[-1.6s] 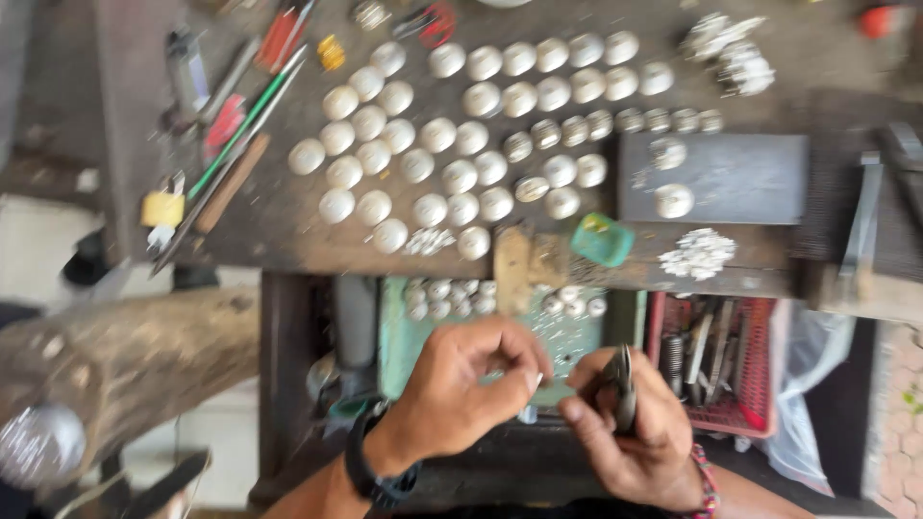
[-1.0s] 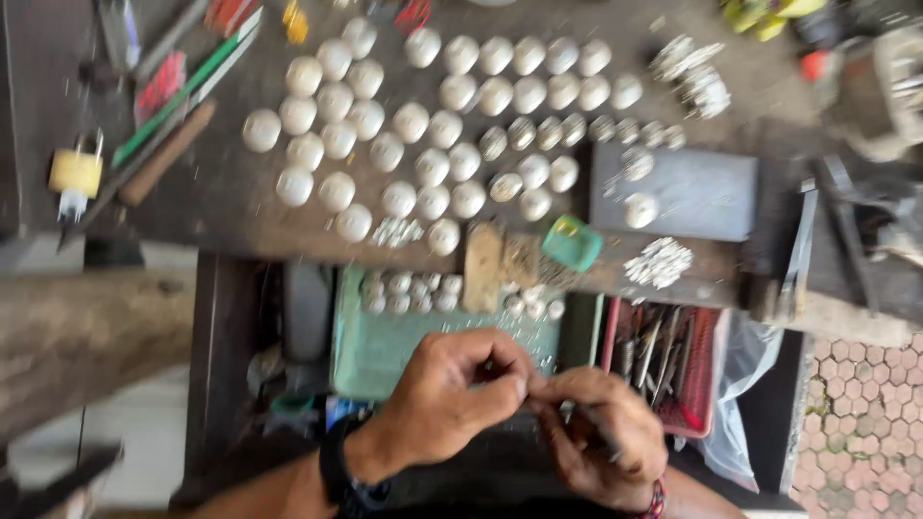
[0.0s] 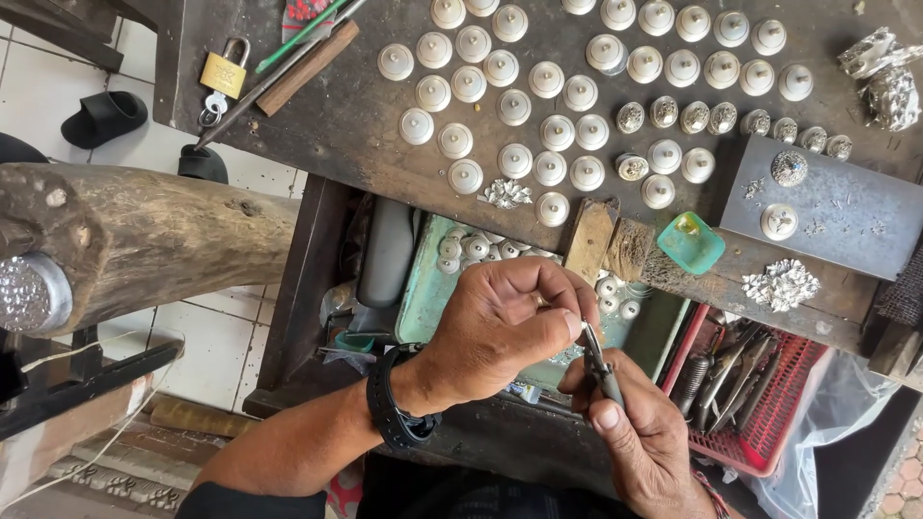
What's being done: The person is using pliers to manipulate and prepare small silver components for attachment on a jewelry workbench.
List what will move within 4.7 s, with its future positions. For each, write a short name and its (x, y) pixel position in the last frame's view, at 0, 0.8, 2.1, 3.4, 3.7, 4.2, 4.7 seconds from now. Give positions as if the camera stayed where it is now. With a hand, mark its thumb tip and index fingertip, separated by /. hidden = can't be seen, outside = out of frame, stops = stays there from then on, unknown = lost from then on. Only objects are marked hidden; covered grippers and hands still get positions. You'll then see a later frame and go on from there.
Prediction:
grey metal pliers: (604, 375) (602, 376) (730, 419) (614, 380) (611, 379) (711, 423) (718, 413)
tiny silver piece: (584, 324) (584, 325) (659, 384) (610, 326) (610, 325) (647, 373) hidden
left hand: (575, 320)/(571, 327) (574, 322)/(572, 330) (659, 383)/(650, 381) (603, 323)/(597, 328) (602, 321)/(600, 328) (647, 369)/(634, 377) (674, 374)/(662, 382)
right hand: (603, 407)/(579, 415) (603, 407)/(582, 412) (660, 393)/(707, 422) (617, 408)/(588, 409) (611, 407)/(593, 413) (656, 403)/(712, 434) (731, 418)/(719, 415)

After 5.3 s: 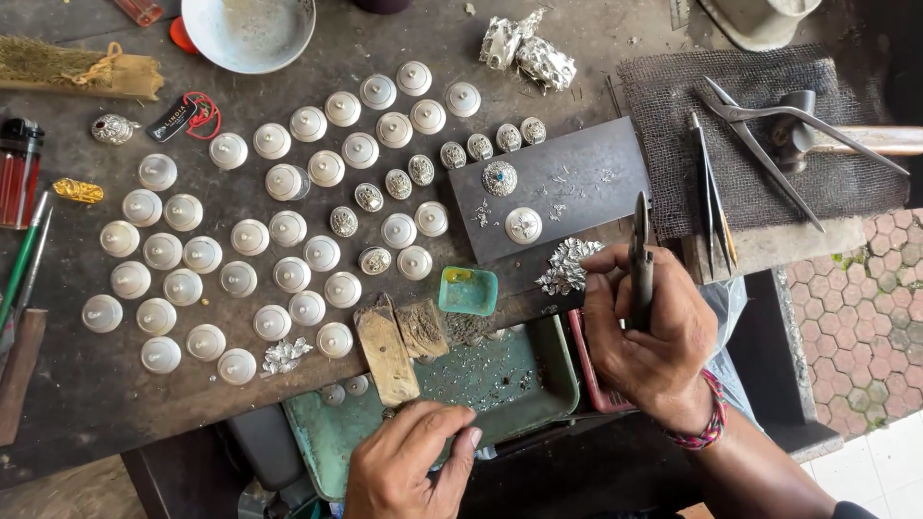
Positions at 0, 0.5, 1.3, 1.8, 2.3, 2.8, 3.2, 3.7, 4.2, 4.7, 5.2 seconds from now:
grey metal pliers: (640, 267) (640, 339) hidden hidden hidden (584, 377) (530, 485) (524, 480) (516, 461) (434, 486) (434, 484)
tiny silver piece: hidden hidden hidden hidden hidden (334, 442) (475, 478) (460, 469) (421, 481) (347, 481) (345, 484)
left hand: (474, 426)/(471, 416) (398, 438)/(390, 431) (225, 408)/(231, 387) (232, 412)/(225, 400) (260, 420)/(249, 410) (324, 453)/(328, 447) (459, 476)/(472, 479) (452, 463)/(458, 461) (412, 480)/(412, 489) (342, 483)/(340, 496) (339, 487)/(338, 502)
right hand: (600, 267)/(600, 271) (580, 311)/(588, 305) (591, 305)/(594, 297) (587, 309)/(593, 298) (573, 316)/(582, 320) (526, 384)/(570, 428) (479, 482)/(537, 491) (466, 478)/(525, 490) (464, 503)/(518, 509) outside/(421, 504) outside/(434, 515)

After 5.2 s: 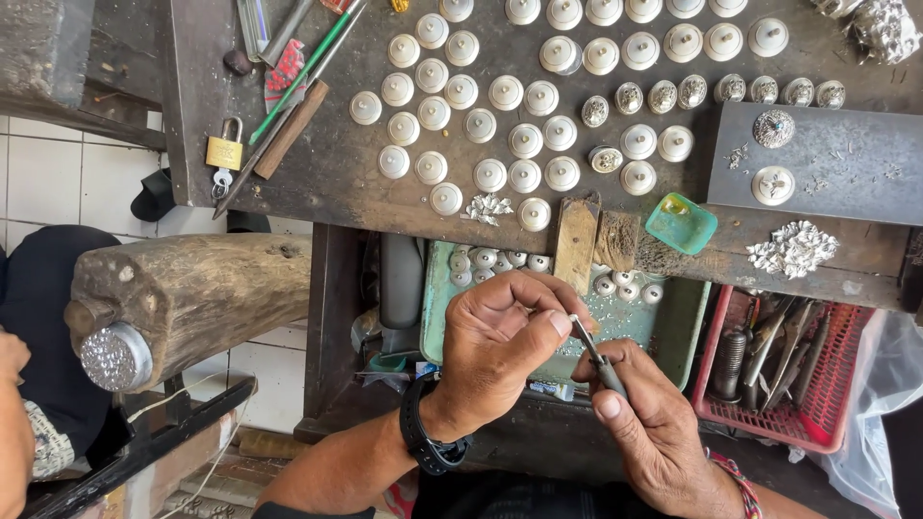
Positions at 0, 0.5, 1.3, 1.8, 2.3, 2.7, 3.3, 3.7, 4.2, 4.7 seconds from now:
grey metal pliers: (604, 369) (604, 370) (643, 363) (613, 366) (611, 367) (611, 366) (618, 366) (706, 391) (716, 382) (600, 369)
tiny silver piece: (573, 317) (572, 316) (589, 327) (560, 326) (558, 326) (557, 327) (560, 326) (618, 361) (634, 373) (573, 319)
left hand: (565, 317)/(561, 328) (568, 316)/(562, 326) (578, 327)/(580, 334) (552, 326)/(547, 334) (548, 323)/(538, 332) (551, 323)/(539, 335) (552, 323)/(540, 335) (612, 356)/(605, 363) (628, 373)/(619, 378) (568, 320)/(561, 331)
right hand: (609, 397)/(582, 396) (602, 395)/(593, 402) (636, 388)/(622, 392) (620, 394)/(595, 402) (620, 395)/(603, 408) (623, 394)/(611, 409) (625, 391)/(659, 411) (638, 387)/(689, 420) (648, 378)/(690, 395) (608, 401)/(575, 397)

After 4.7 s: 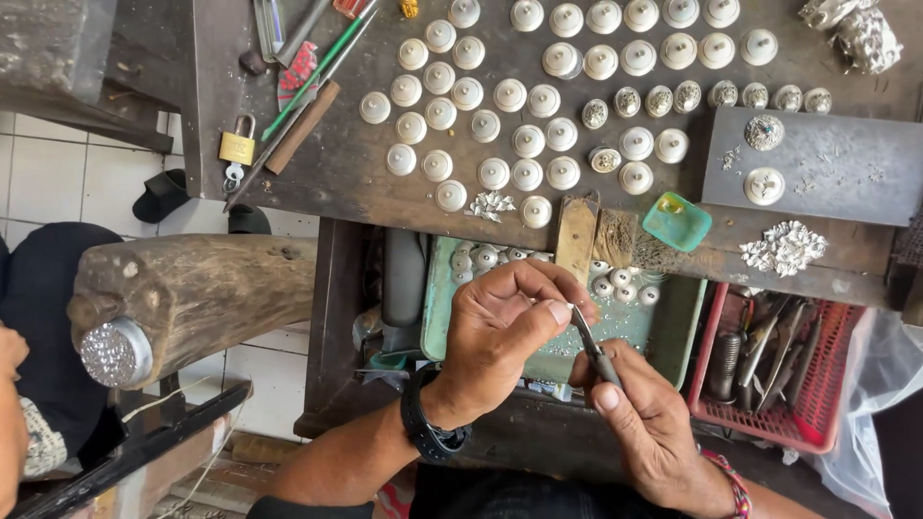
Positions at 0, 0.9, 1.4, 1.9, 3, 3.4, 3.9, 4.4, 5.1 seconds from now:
grey metal pliers: (597, 359) (593, 357) (599, 357) (704, 386) (691, 367) (602, 366) stops
tiny silver piece: (571, 306) (565, 305) (567, 302) (628, 360) (611, 353) (566, 321) (564, 317) (565, 316) (571, 309)
left hand: (566, 307)/(560, 317) (563, 307)/(555, 320) (564, 307)/(556, 320) (623, 358)/(619, 363) (602, 350)/(601, 360) (559, 322)/(556, 330) (556, 318)/(552, 325) (560, 318)/(554, 324) (565, 312)/(559, 318)
right hand: (604, 389)/(572, 388) (595, 385)/(578, 391) (597, 383)/(583, 381) (639, 373)/(676, 410) (624, 376)/(675, 407) (603, 394)/(577, 396) (602, 392)/(579, 396) (600, 391)/(593, 404) (602, 394)/(576, 403)

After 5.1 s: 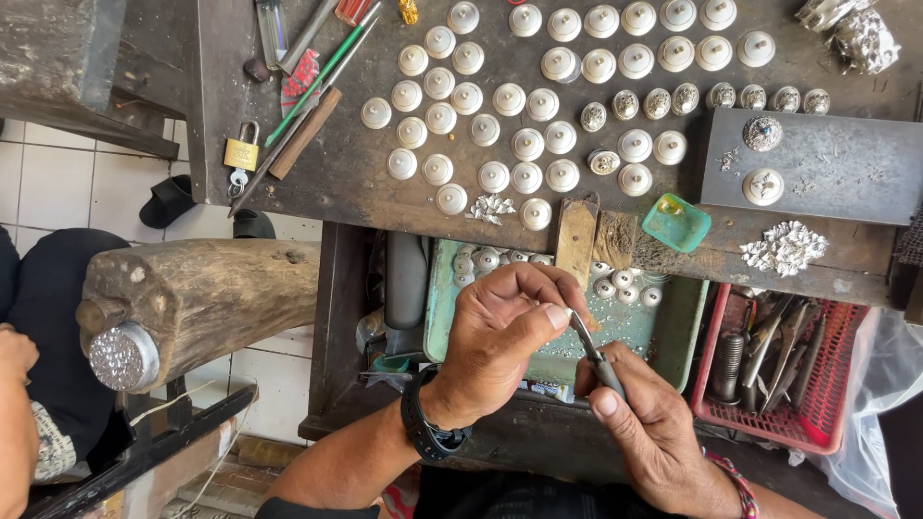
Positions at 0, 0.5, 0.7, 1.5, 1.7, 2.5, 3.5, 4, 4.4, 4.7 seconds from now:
grey metal pliers: (600, 365) (598, 365) (599, 365) (726, 397) (716, 394) outside outside hidden hidden hidden
tiny silver piece: (570, 310) (570, 311) (570, 311) (633, 366) (639, 363) hidden hidden hidden hidden hidden
left hand: (563, 314)/(557, 319) (564, 314)/(558, 319) (565, 316)/(559, 321) (626, 360)/(623, 369) (632, 358)/(632, 367) (632, 339)/(639, 320) (660, 323)/(651, 324) (551, 244)/(551, 243) (491, 209)/(507, 194) (495, 204)/(506, 182)
right hand: (602, 394)/(577, 403) (596, 392)/(578, 399) (594, 393)/(580, 401) (648, 373)/(695, 410) (650, 367)/(674, 369) (869, 271)/(900, 326) (873, 262)/(880, 306) unknown

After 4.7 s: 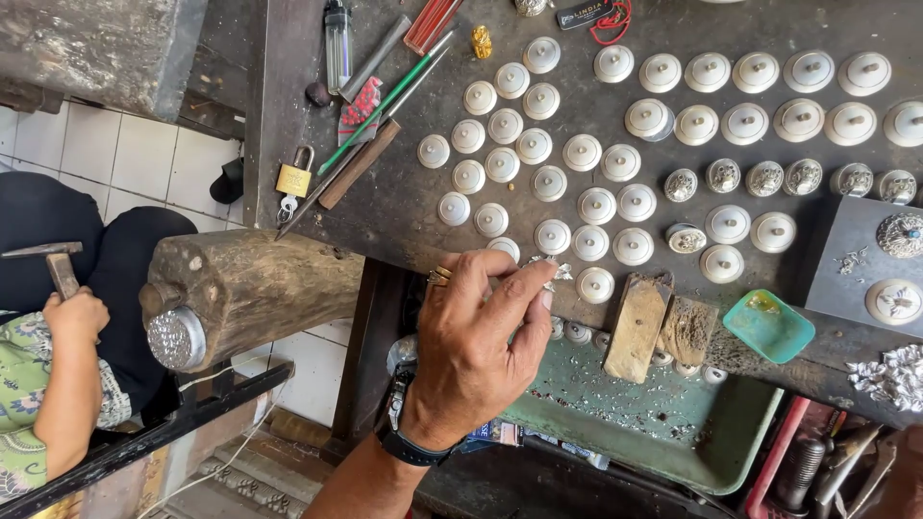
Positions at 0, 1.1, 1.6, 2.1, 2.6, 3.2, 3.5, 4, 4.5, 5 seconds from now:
tiny silver piece: hidden hidden hidden (554, 312) (697, 486) (707, 484) (710, 486) (705, 488) stops
left hand: (536, 289)/(551, 270) (540, 305)/(551, 303) (542, 314)/(549, 312) (545, 305)/(550, 304) (695, 482)/(686, 487) (695, 476)/(697, 478) (693, 476)/(696, 475) (702, 488)/(694, 487) (701, 487)/(695, 486) (697, 481)/(695, 485)
right hand: (873, 337)/(862, 337) (914, 431)/(902, 425) (899, 426)/(897, 431) (884, 428)/(889, 443) (722, 516)/outside (713, 498)/outside (709, 500)/outside (704, 494)/outside (710, 496)/outside (713, 497)/outside

